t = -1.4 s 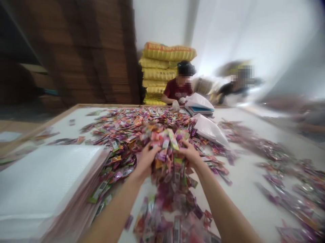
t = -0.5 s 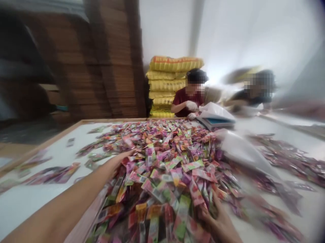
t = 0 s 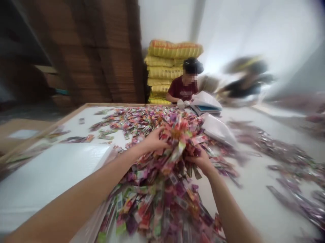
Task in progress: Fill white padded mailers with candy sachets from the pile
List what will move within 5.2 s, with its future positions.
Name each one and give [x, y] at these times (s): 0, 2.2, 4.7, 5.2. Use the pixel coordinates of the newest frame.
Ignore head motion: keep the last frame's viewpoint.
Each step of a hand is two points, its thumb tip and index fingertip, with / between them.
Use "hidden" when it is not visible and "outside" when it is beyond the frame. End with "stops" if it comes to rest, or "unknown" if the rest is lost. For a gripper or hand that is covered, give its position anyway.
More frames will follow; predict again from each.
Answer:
white padded mailer: [46, 177] [141, 201] hidden [133, 210]
handful of candy sachets: hidden [238, 169] hidden [140, 169]
left hand: [170, 146]/[170, 133] [168, 202]/[165, 194] [222, 241]/[220, 221] [122, 155]/[128, 139]
right hand: [186, 159]/[186, 145] [224, 180]/[222, 170] unknown

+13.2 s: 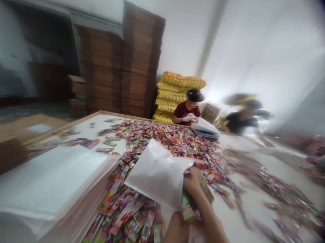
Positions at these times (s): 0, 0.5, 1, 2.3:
white padded mailer: [157, 175] [148, 202] [146, 200] [165, 191]
handful of candy sachets: [196, 192] [155, 190] [143, 187] [165, 190]
left hand: [201, 221]/[203, 218] [143, 164]/[146, 158] [143, 169]/[147, 165] [155, 165]/[153, 176]
right hand: [176, 173]/[172, 166] [151, 195]/[143, 192] [145, 179]/[143, 173] [229, 215]/[224, 194]

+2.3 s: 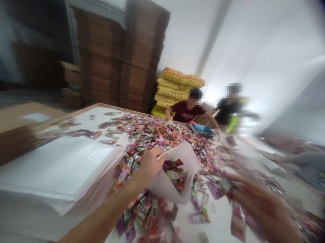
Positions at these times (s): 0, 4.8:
white padded mailer: [58, 165] [170, 151]
left hand: [166, 154]/[164, 163] [170, 165]/[171, 165]
right hand: [227, 189]/[224, 175] [175, 180]/[174, 177]

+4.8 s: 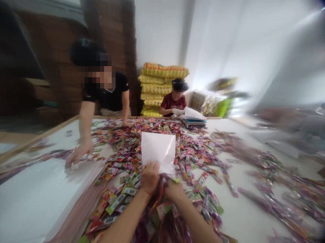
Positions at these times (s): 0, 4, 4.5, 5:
white padded mailer: [158, 153] [121, 168] [130, 179] [124, 188]
left hand: [157, 170]/[158, 170] [119, 166]/[122, 167] [129, 154]/[127, 157] [122, 165]/[118, 163]

